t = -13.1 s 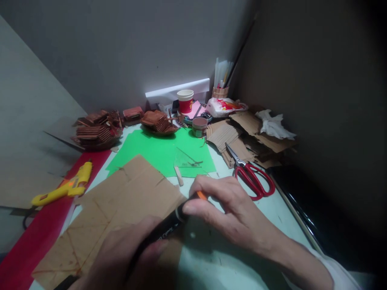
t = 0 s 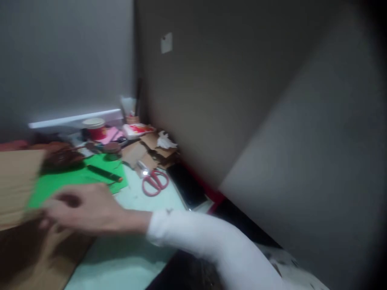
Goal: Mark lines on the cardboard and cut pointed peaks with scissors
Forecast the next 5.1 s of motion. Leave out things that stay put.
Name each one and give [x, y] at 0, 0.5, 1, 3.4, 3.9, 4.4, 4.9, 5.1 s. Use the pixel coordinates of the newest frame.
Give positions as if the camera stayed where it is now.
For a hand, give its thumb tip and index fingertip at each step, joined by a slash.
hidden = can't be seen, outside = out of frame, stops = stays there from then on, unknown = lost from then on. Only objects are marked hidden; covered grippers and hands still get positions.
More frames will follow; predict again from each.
red-handled scissors: [151, 177] [147, 173] [144, 170] [57, 235] [60, 236] [58, 236] stops

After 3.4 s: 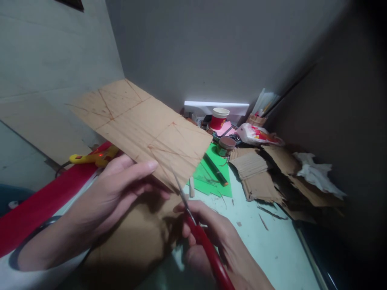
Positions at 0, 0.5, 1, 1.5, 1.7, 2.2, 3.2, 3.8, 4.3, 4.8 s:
cardboard sheet with marked lines: [144, 131] [140, 125] [142, 126] [140, 123] [140, 123] [137, 122] [139, 126] [143, 122] [142, 127] [147, 130]
red-handled scissors: [195, 228] [194, 229] [194, 229] [195, 228] [195, 227] [195, 225] [198, 222] [195, 218] [191, 221] [192, 223]
left hand: [168, 163]/[162, 166] [167, 165]/[158, 163] [166, 167]/[157, 165] [161, 164]/[154, 170] [161, 164]/[147, 174] [166, 165]/[143, 177] [164, 163]/[163, 163] [168, 168]/[164, 172] [166, 172]/[155, 180] unknown
right hand: [174, 248]/[170, 219] [178, 248]/[176, 230] [174, 254]/[175, 232] [172, 256]/[172, 233] [175, 253]/[183, 242] [173, 250]/[179, 231] [177, 248]/[186, 240] [184, 235]/[186, 235] [182, 235]/[186, 246] [184, 236]/[198, 252]

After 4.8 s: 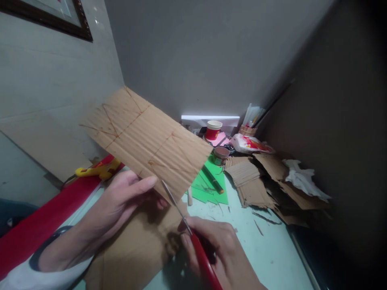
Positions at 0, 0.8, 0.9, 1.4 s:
right hand: [182, 239]/[195, 254] [178, 244]/[182, 258] [179, 241]/[183, 259] [171, 251]/[183, 263]

